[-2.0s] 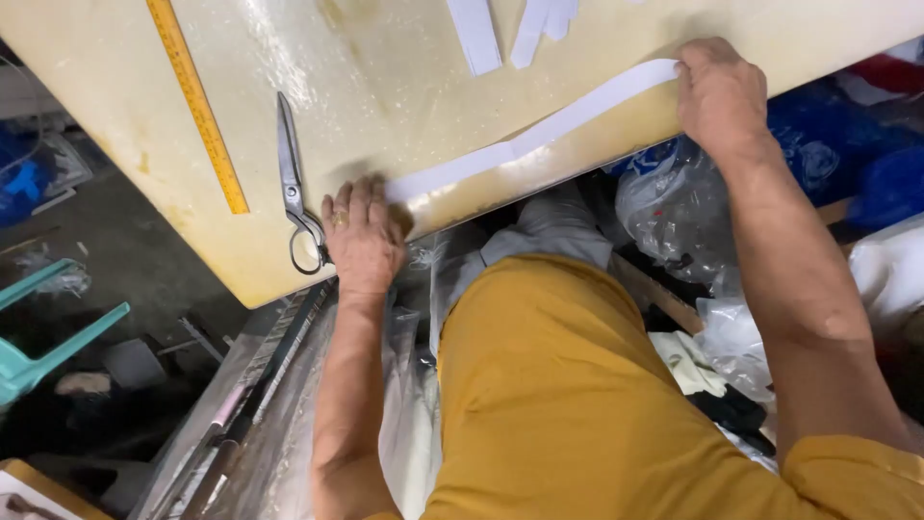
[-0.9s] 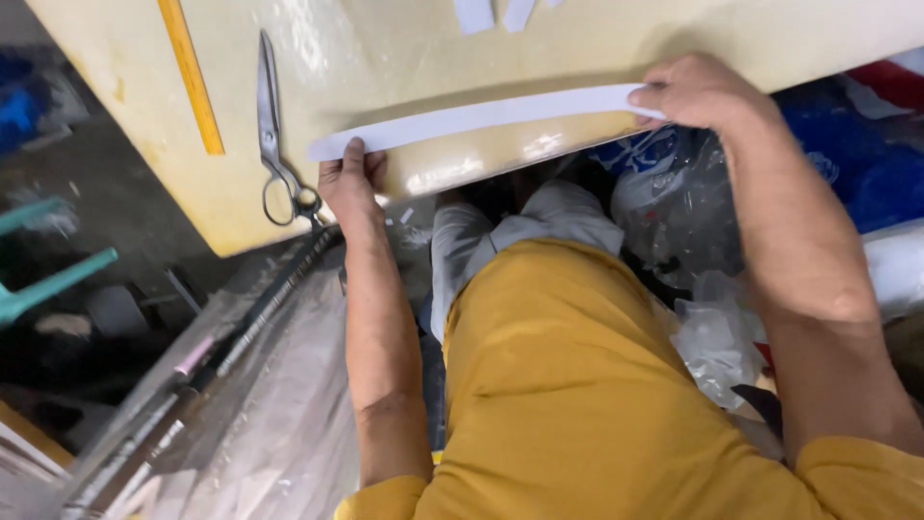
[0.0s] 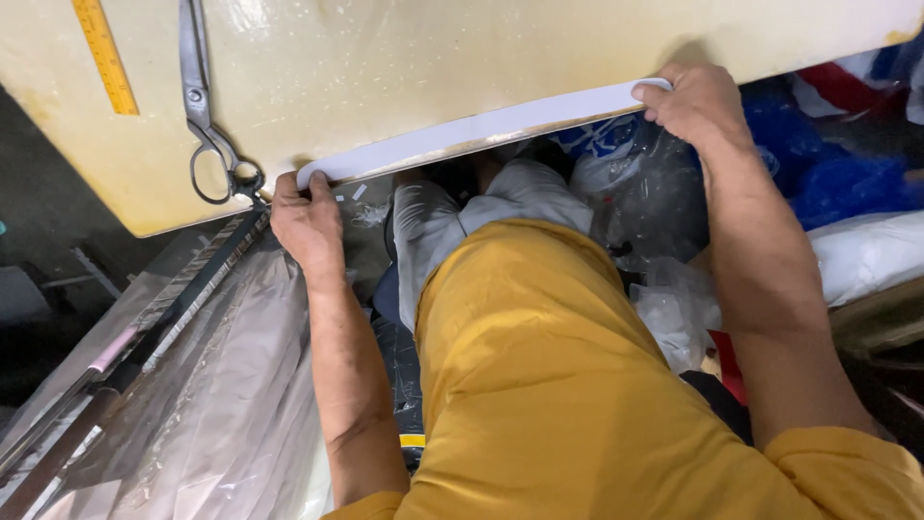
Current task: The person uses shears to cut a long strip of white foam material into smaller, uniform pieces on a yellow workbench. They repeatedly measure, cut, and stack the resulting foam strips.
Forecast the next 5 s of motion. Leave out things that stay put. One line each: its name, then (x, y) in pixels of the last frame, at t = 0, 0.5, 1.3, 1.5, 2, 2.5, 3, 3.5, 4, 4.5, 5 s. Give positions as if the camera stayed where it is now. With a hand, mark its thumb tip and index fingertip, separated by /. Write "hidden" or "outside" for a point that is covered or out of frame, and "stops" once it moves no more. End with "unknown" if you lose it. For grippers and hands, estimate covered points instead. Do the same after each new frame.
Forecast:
long curved white strip with rounded ends: (479, 127) (469, 138) (473, 144) (471, 143) outside outside outside stops
left hand: (313, 176)/(315, 183) (309, 178)/(299, 190) (306, 181)/(302, 196) (305, 178)/(302, 193) (176, 123)/(194, 145) outside (319, 104)/(318, 60) (379, 131)/(367, 80) (383, 136)/(368, 84) stops
right hand: (638, 91)/(643, 91) (632, 92)/(661, 90) (634, 94)/(654, 100) (636, 93)/(652, 99) outside outside (348, 34)/outside outside outside outside outside

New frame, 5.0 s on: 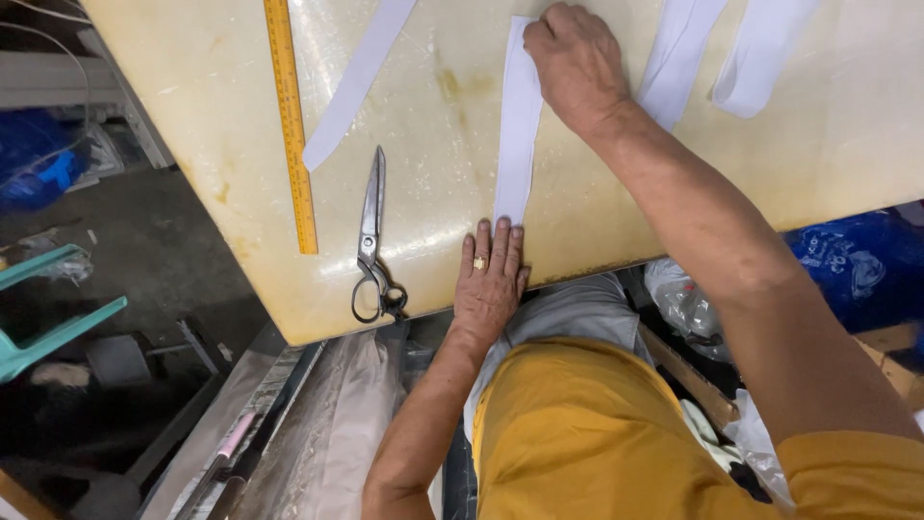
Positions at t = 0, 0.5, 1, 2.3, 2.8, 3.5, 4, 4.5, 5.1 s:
folded white strip with square ends: (518, 127) (517, 148) (514, 134) (508, 150) (507, 158) stops
large metal shears with black handles: (368, 246) (368, 246) (368, 246) (368, 246) (377, 257) (488, 309) stops
left hand: (529, 263)/(518, 227) (528, 260)/(515, 231) (529, 262)/(514, 231) (469, 285)/(454, 261) (404, 309)/(397, 304) (494, 381)/(488, 380) (499, 377)/(487, 384) (499, 376)/(496, 378) (495, 371)/(488, 369)

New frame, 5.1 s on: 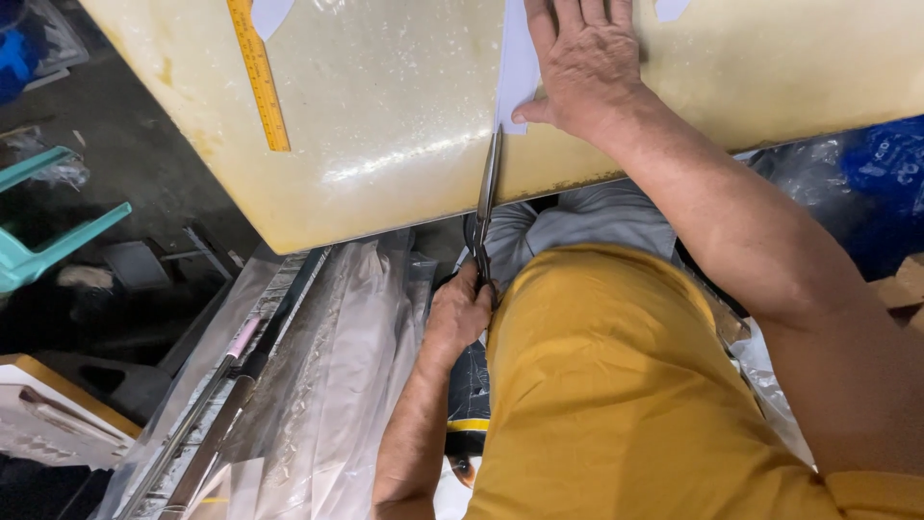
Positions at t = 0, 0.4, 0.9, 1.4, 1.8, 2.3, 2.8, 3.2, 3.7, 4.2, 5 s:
folded white strip with square ends: (518, 38) (517, 37) (518, 35) (518, 32) (518, 31) (517, 27) (516, 24) (515, 23) (517, 20) stops
left hand: (489, 286)/(483, 283) (487, 288)/(478, 287) (493, 288)/(485, 287) (490, 289)/(484, 291) (493, 284)/(489, 284) (496, 283)/(505, 274) (497, 279)/(506, 277) (497, 274)/(498, 277) (496, 275)/(501, 274) (494, 278)/(503, 276) (495, 271)/(504, 268)
right hand: (513, 122)/outside (513, 123)/outside (513, 123)/outside (511, 122)/outside (511, 122)/outside (510, 122)/outside (510, 122)/outside (510, 121)/outside (509, 110)/outside (514, 80)/outside (513, 84)/outside

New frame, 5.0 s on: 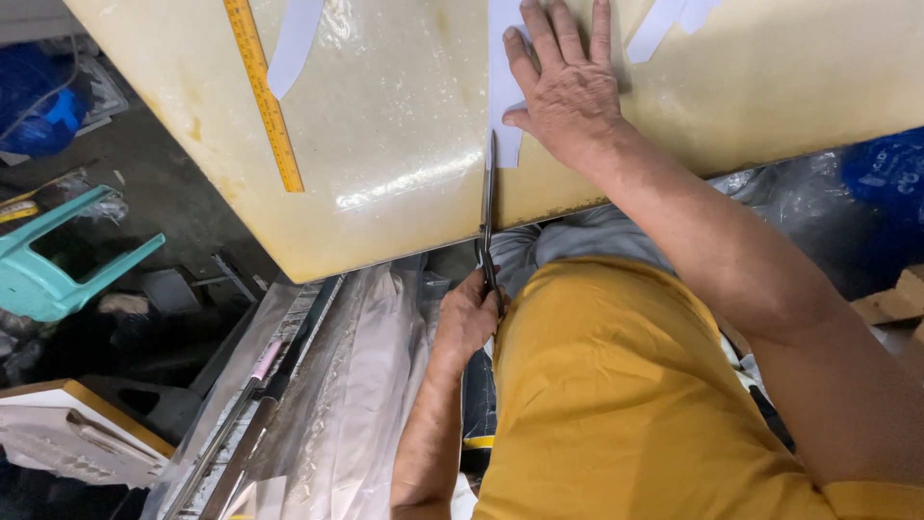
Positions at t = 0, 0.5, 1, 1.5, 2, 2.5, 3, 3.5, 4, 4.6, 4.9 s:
folded white strip with square ends: (501, 61) (502, 59) (501, 59) (502, 58) (503, 57) (502, 54) (503, 52) (506, 43) (509, 35) stops
large metal shears with black handles: (487, 225) (488, 222) (488, 217) (491, 211) (492, 205) (495, 201) (494, 199) (492, 197) (491, 193) stops
left hand: (494, 294)/(502, 291) (495, 291)/(505, 290) (495, 285)/(506, 285) (498, 281)/(509, 282) (501, 276)/(513, 272) (508, 275)/(518, 265) (504, 271)/(514, 270) (506, 263)/(509, 259) (499, 267)/(505, 266) (503, 266)/(514, 268) (504, 263)/(515, 263)
right hand: (502, 121)/(511, 29) (503, 120)/(510, 30) (501, 119)/(509, 33) (501, 120)/(508, 32) (502, 121)/(508, 32) (503, 120)/(506, 32) (502, 121)/(504, 32) (502, 112)/(507, 30) (508, 97)/(510, 28) stops

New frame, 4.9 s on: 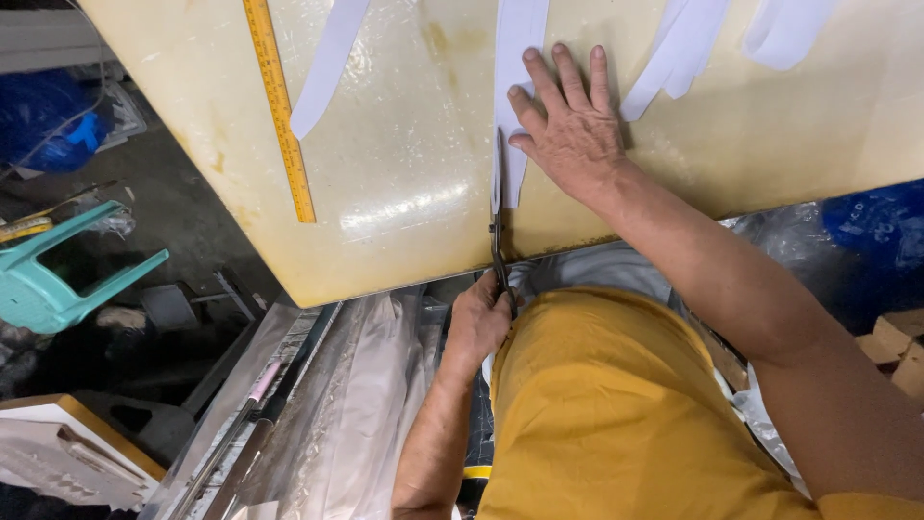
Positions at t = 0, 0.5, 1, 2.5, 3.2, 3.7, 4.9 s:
large metal shears with black handles: (495, 227) (499, 222) (499, 219) (500, 204) (499, 199) (498, 194) (497, 189)
left hand: (503, 297)/(514, 297) (510, 291)/(510, 296) (511, 287)/(517, 287) (508, 274)/(514, 272) (508, 271)/(519, 271) (511, 264)/(512, 270) (511, 259)/(514, 264)
right hand: (512, 145)/(513, 87) (513, 146)/(513, 87) (512, 147)/(512, 88) (513, 147)/(512, 90) (513, 149)/(510, 88) (512, 149)/(510, 90) (519, 132)/(519, 62)

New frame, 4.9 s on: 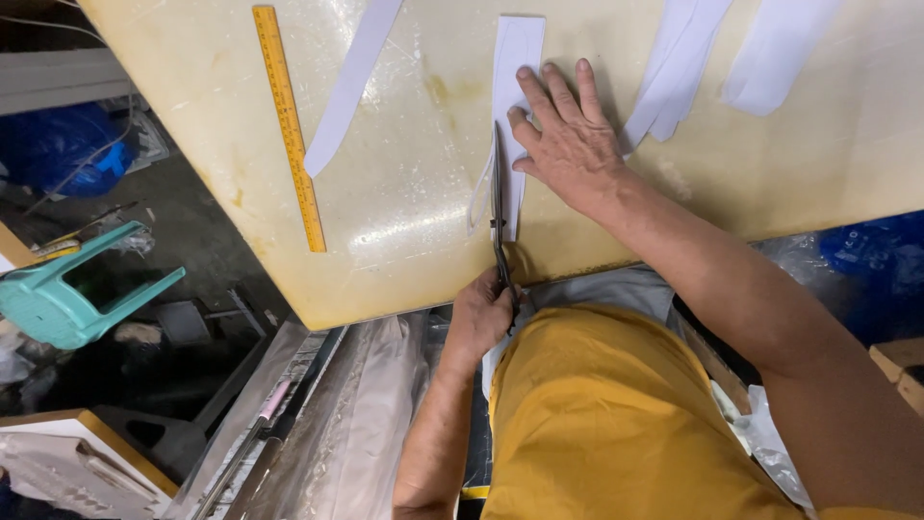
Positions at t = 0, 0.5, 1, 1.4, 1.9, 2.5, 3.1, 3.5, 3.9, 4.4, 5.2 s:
large metal shears with black handles: (497, 222) (496, 221) (495, 214) (495, 210) (495, 209) (495, 202) (492, 202) (492, 203) (490, 196) (487, 185) (483, 180)
left hand: (510, 289)/(513, 294) (508, 289)/(517, 288) (502, 286)/(513, 287) (505, 281)/(510, 285) (505, 277)/(512, 276) (506, 271)/(511, 269) (502, 272)/(508, 266) (497, 273)/(505, 270) (495, 268)/(500, 268) (491, 259)/(497, 256) (484, 253)/(491, 254)
right hand: (517, 169)/(516, 107) (518, 169)/(514, 106) (517, 168)/(511, 107) (517, 168)/(509, 107) (516, 169)/(507, 107) (516, 168)/(509, 107) (514, 143)/(509, 86) (517, 132)/(517, 85) (515, 132)/(515, 71) stops

